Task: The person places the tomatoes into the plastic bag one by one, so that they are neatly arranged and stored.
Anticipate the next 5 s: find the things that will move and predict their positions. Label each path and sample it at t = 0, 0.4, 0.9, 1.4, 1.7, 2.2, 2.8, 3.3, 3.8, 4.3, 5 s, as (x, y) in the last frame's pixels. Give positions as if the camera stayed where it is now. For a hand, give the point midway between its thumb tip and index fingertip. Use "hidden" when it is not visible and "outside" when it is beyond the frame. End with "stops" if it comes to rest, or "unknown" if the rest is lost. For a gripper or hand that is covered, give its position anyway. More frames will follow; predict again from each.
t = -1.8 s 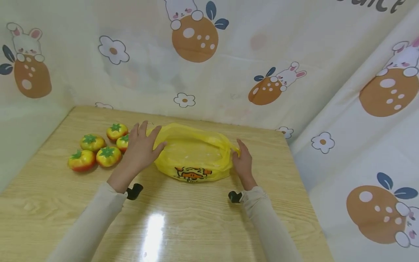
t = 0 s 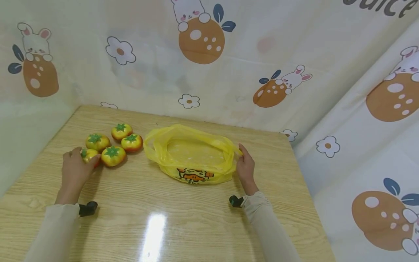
yellow-red tomato: (89, 158) (90, 158) (86, 154) (92, 145) (101, 139) (110, 132) (118, 127) (128, 121) (137, 113) (151, 112) (169, 121)
left hand: (99, 151) (102, 153) (99, 151) (104, 141) (113, 136) (121, 130) (129, 124) (138, 118) (148, 111) (160, 112) (178, 119)

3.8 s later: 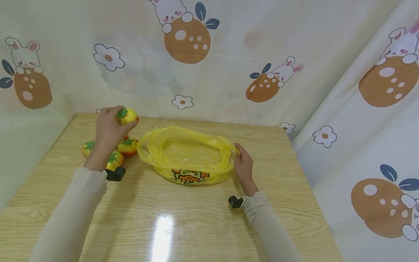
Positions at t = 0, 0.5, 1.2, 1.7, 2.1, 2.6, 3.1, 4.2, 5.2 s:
yellow-red tomato: (127, 117) (140, 116) (159, 123) (169, 129) (174, 135) (175, 139) (178, 142) (178, 144) (176, 145)
left hand: (140, 115) (152, 114) (170, 121) (180, 127) (185, 132) (186, 137) (189, 141) (189, 142) (184, 142)

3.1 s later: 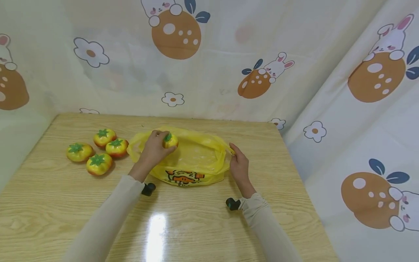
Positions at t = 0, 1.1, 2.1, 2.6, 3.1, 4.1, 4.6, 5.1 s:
left hand: (181, 139) (181, 141) (176, 141) (157, 144) (127, 148) (112, 158) (112, 160) (111, 157)

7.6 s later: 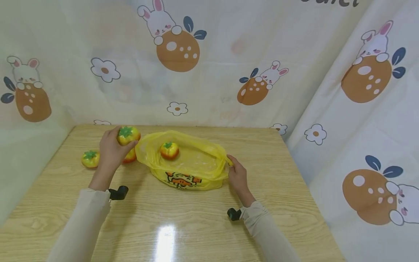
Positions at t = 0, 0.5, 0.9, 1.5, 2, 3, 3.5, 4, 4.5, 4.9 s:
yellow-red tomato: (129, 136) (132, 131) (134, 126) (130, 123) (131, 119) (123, 111) (122, 109) (121, 103) (131, 95) (141, 97)
left hand: (138, 134) (142, 129) (143, 124) (141, 122) (141, 118) (134, 111) (133, 109) (133, 103) (145, 95) (154, 97)

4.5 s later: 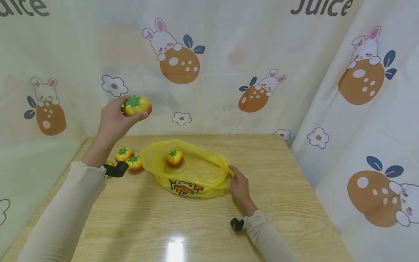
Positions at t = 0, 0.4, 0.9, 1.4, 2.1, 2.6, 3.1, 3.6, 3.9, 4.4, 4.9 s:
yellow-red tomato: (137, 107) (146, 108) (164, 112) (173, 126) (182, 140) (182, 142) (191, 147) (190, 151) (191, 153) (195, 156) (193, 159)
left hand: (150, 106) (158, 108) (174, 113) (183, 124) (192, 137) (191, 140) (199, 145) (198, 150) (199, 151) (202, 155) (202, 158)

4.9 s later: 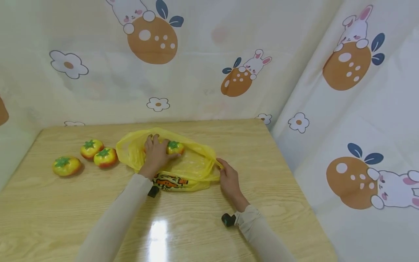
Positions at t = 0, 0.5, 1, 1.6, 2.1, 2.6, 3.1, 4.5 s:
yellow-red tomato: (67, 166) (67, 166) (67, 166) (67, 166) (63, 167) (65, 164) (69, 162) (68, 138)
left hand: (183, 147) (177, 150) (146, 144) (97, 155) (83, 162) (79, 159) (82, 157) (83, 134)
right hand: (226, 163) (226, 163) (226, 160) (228, 154) (225, 150) (224, 152) stops

